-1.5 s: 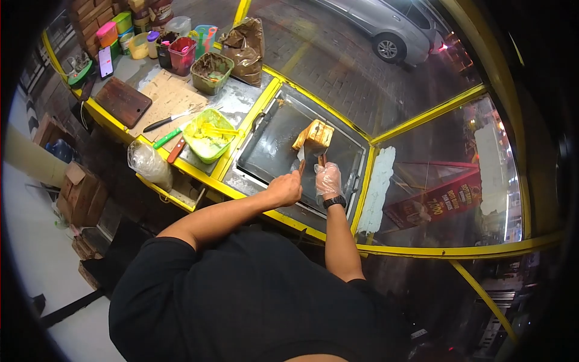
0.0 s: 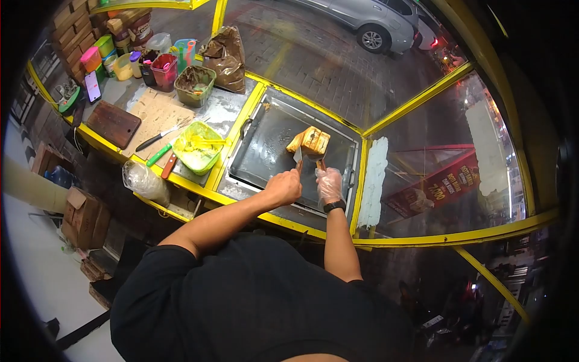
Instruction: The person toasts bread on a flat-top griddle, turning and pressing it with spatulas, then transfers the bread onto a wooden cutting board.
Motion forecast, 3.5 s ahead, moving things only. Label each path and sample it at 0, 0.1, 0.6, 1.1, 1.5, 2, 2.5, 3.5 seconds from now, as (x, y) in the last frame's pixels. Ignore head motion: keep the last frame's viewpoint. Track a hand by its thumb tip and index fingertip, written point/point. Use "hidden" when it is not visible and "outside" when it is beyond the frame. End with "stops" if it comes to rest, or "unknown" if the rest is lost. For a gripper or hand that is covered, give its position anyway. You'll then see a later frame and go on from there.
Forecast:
toasted bread loaf: (310, 142) (314, 144) (330, 163) (318, 166) (322, 161) (297, 121) (136, 92) (113, 107)
narrow metal spatula with wooden handle: (299, 160) (303, 162) (309, 189) (297, 170) (296, 163) (264, 135) (109, 112) (87, 110)
wide metal spatula with wooden handle: (320, 163) (324, 165) (328, 208) (338, 186) (325, 181) (313, 144) (158, 110) (137, 114)
left hand: (297, 184)/(292, 179) (300, 186)/(295, 181) (301, 208)/(294, 205) (292, 185)/(287, 184) (281, 174)/(280, 170) (251, 156)/(247, 157) (99, 129)/(104, 128) (80, 128)/(84, 126)
right hand: (320, 170)/(321, 174) (324, 172)/(323, 177) (338, 218)/(335, 221) (349, 196)/(349, 199) (330, 188)/(328, 192) (324, 153)/(319, 155) (166, 113)/(166, 122) (143, 128)/(146, 130)

